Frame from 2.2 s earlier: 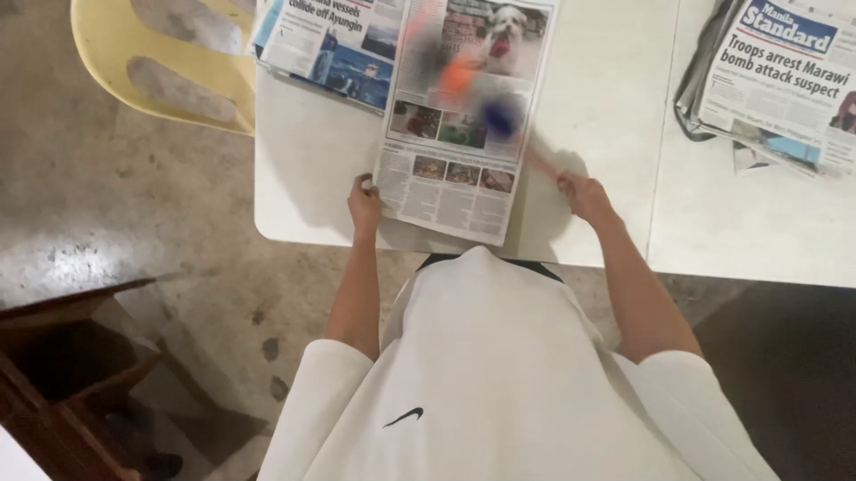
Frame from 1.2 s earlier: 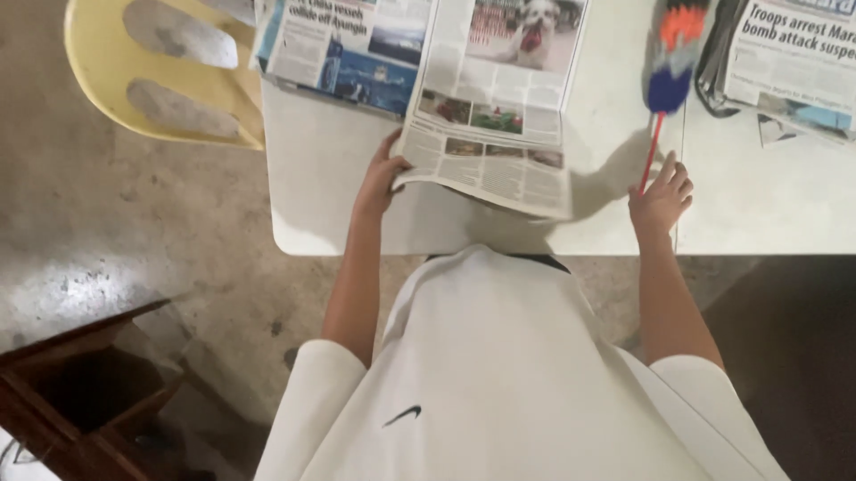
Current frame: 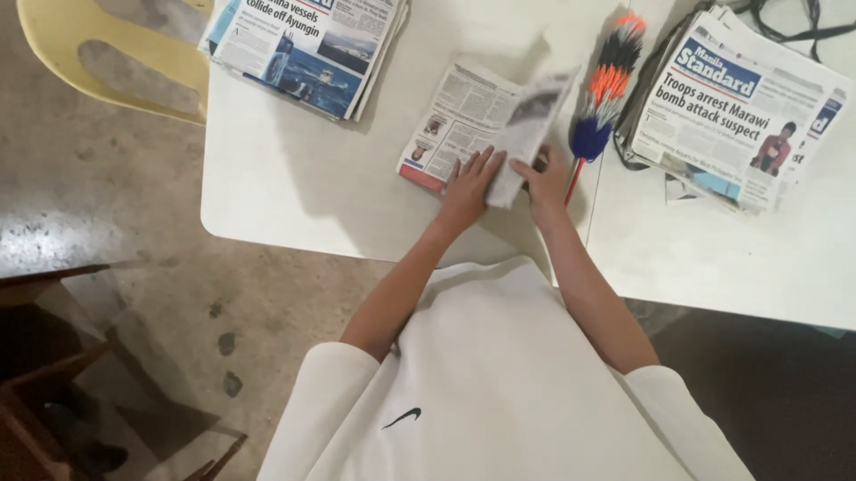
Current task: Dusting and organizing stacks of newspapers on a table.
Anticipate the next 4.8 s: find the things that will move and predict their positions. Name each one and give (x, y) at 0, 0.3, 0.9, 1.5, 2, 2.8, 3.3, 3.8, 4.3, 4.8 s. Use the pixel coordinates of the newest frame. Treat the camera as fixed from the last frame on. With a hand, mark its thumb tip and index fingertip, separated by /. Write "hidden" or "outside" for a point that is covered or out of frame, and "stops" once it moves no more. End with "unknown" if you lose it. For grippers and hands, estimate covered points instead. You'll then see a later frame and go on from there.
newspaper with China water cannon headline: (484, 134) (464, 106) (336, 92) (291, 45) stops
newspaper with Troops arrest Marawi headline: (725, 120) (725, 120) (725, 120) (725, 120) (725, 120) (812, 167) outside (520, 148) (457, 171) (457, 200)
left hand: (477, 208)/(502, 153) (410, 129)/(403, 114) (258, 124)/(254, 132) (264, 140)/(221, 112) (376, 151)/(380, 132) (610, 177)/(628, 171) (616, 146)/(646, 129) (426, 190)/(423, 175) (392, 173)/(389, 170) (421, 195)/(422, 191)
right hand: (507, 160)/(533, 145) (486, 162)/(513, 156) (387, 156)/(400, 132) (335, 141)/(355, 126) (535, 197)/(539, 184) (684, 231)/(707, 205) (713, 190)/(710, 176) (515, 209)/(512, 195) (466, 229)/(467, 215) (440, 174)/(453, 177)

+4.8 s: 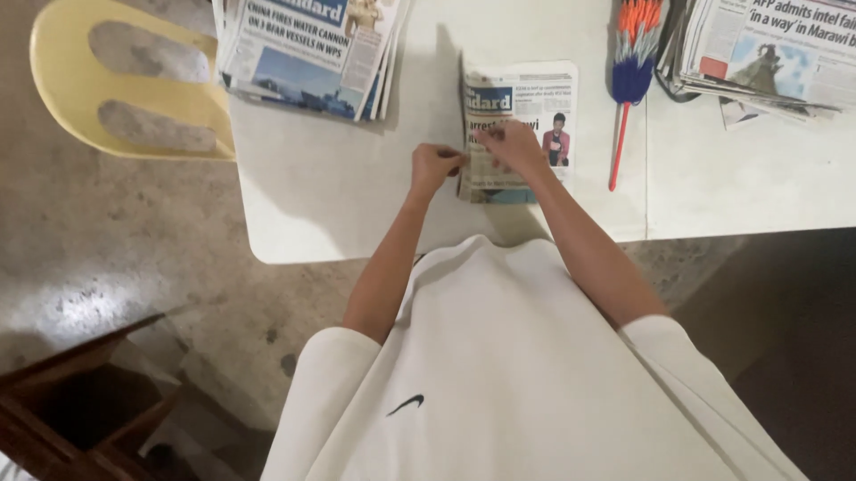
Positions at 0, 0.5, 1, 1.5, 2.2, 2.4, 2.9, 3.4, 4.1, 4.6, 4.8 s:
multicolored feather duster: (631, 67) (631, 67) (631, 67) (630, 64) (484, 119) (609, 58) (570, 114) (507, 160) (643, 79) (637, 69) (627, 84)
newspaper with Troops arrest Marawi headline: (519, 131) (508, 110) (539, 58) (502, 79) (485, 93) (486, 110) (485, 101) (509, 90) (594, 102) stops
left hand: (460, 162)/(460, 158) (447, 148)/(446, 150) (499, 128)/(488, 92) (423, 111)/(401, 93) (468, 193)/(448, 137) (461, 193)/(446, 134) (468, 178)/(441, 130) (437, 159)/(401, 139) (548, 229)/(557, 199) (566, 217)/(578, 194) (567, 215)/(577, 199)
right hand: (477, 134)/(489, 138) (500, 123)/(498, 121) (549, 21)/(553, 33) (613, 97)/(656, 71) (579, 160)/(575, 146) (593, 155)/(595, 155) (582, 210)/(581, 208) (595, 217)/(590, 204) (660, 179)/(646, 185) (670, 169)/(652, 176) (654, 178)/(640, 185)

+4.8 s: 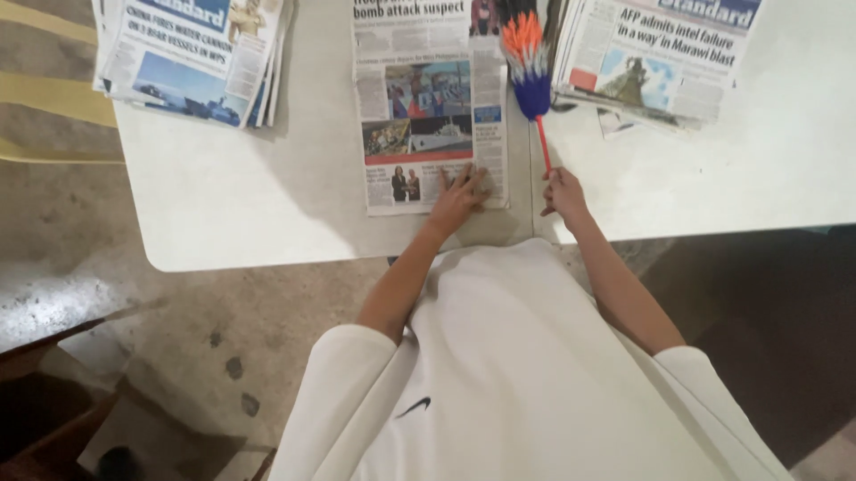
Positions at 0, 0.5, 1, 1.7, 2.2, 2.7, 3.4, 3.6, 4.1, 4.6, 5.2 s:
multicolored feather duster: (530, 80) (512, 86) (513, 80) (522, 85) (490, 51) (355, 123) (334, 77) (477, 58) (486, 140) (500, 188) (602, 104)
newspaper with Troops arrest Marawi headline: (431, 88) (425, 96) (430, 104) (412, 118) (379, 123) (395, 124) stops
left hand: (482, 210)/(490, 194) (482, 199)/(485, 194) (487, 187)/(483, 185) (300, 164)/(304, 162) (271, 226)/(272, 223) (272, 230)/(275, 230) (273, 233)/(274, 233) (271, 230)/(273, 230) (276, 213)/(278, 213) (266, 182)/(258, 183) (506, 215)/(515, 191)
right hand: (555, 171)/(544, 178) (499, 185)/(502, 192) (493, 170)/(502, 181) (520, 174)/(518, 180) (513, 144)/(509, 136) (458, 141)/(450, 130) (412, 126)/(417, 127) (486, 144)/(480, 149) (547, 201)/(547, 204) (588, 217)/(586, 220) (625, 195)/(615, 202)

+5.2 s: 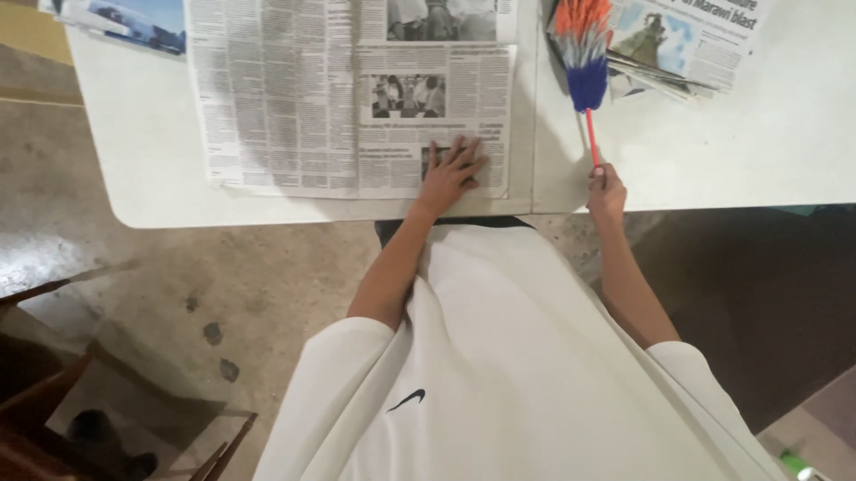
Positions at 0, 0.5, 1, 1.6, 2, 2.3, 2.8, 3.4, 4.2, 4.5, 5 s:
multicolored feather duster: (584, 67) (581, 58) (562, 39) (550, 60) (409, 44) (385, 40) (232, 14) (311, 152) (429, 35) (400, 39) (451, 147)
left hand: (478, 186)/(488, 160) (476, 162)/(480, 157) (370, 117)/(370, 111) (193, 214)/(203, 202) (361, 126)/(369, 113) (375, 123)/(386, 126) (274, 98)/(271, 89) (267, 226)/(275, 225) (396, 144)/(390, 143) (364, 165)/(364, 141) (359, 155)/(361, 140)
right hand: (602, 168)/(592, 176) (594, 159)/(584, 168) (532, 146)/(525, 153) (503, 162)/(499, 159) (417, 163)/(415, 152) (428, 160)/(428, 147) (453, 178)/(457, 141) (422, 174)/(417, 146) (390, 123)/(394, 128) (452, 106)/(448, 107) (519, 186)/(514, 185)

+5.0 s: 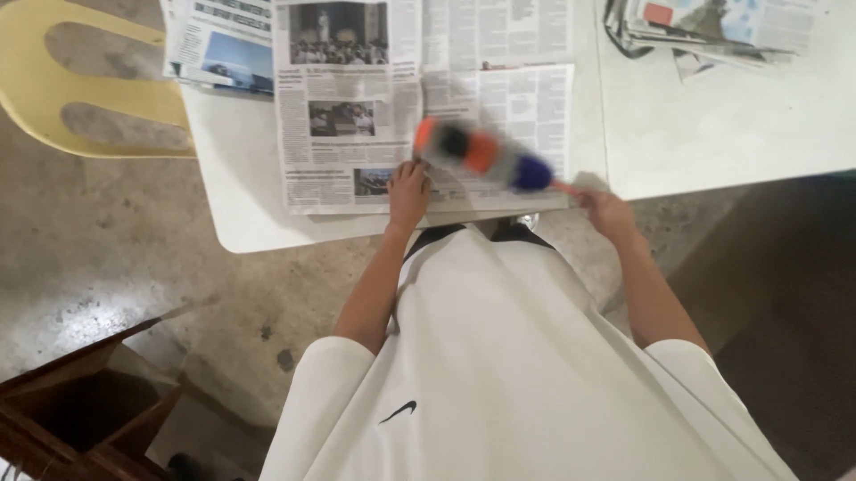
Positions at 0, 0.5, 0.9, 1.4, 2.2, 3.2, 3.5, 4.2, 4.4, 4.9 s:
multicolored feather duster: (515, 166) (588, 96) (594, 88) (597, 94) (590, 74) (511, 93) (479, 91) (472, 165) (354, 146) (383, 139)
newspaper with Troops arrest Marawi headline: (423, 96) (423, 96) (423, 96) (430, 117) (451, 115) (465, 111) stops
left hand: (427, 180)/(429, 167) (535, 220)/(549, 191) (544, 208)/(556, 191) (538, 171)/(537, 172) (393, 147)/(388, 147) (454, 175)/(462, 175) (456, 168)/(465, 174) (398, 219)/(405, 207) (364, 232)/(366, 223) (409, 215)/(417, 223)
right hand: (590, 198)/(583, 198) (620, 159)/(613, 166) (608, 162)/(602, 171) (614, 165)/(605, 176) (591, 153)/(578, 163) (481, 165)/(477, 168) (499, 179)/(492, 163) (512, 201)/(518, 162) (509, 197)/(511, 160) (487, 180)/(485, 163)

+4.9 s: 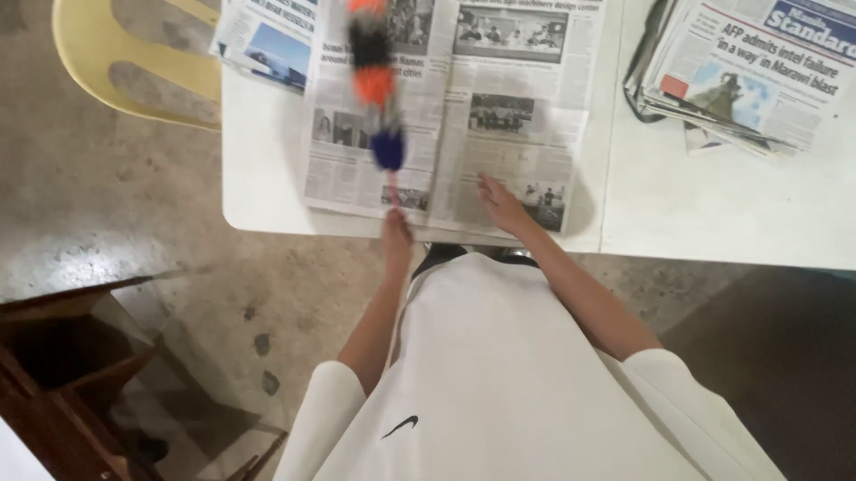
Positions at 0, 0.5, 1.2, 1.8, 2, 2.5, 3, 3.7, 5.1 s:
multicolored feather duster: (383, 128) (522, 84) (600, 124) (600, 121) (600, 113) (595, 87) (620, 100) (638, 145) (621, 84)
newspaper with Troops arrest Marawi headline: (445, 110) (445, 110) (445, 110) (445, 110) (474, 98) (493, 102) (504, 103) (505, 137) (508, 159)
left hand: (395, 208)/(401, 217) (453, 199)/(457, 190) (502, 200)/(510, 179) (519, 201)/(522, 188) (524, 189)/(526, 186) (531, 172)/(534, 165) (520, 141)/(526, 136) (352, 186)/(345, 186) (416, 170)/(403, 196)
right hand: (478, 188)/(480, 172) (551, 143)/(547, 142) (613, 191)/(615, 188) (604, 189)/(602, 187) (585, 181)/(588, 189) (569, 165)/(569, 170) (574, 167)/(580, 180) (604, 207)/(613, 220) (558, 153)/(564, 153)

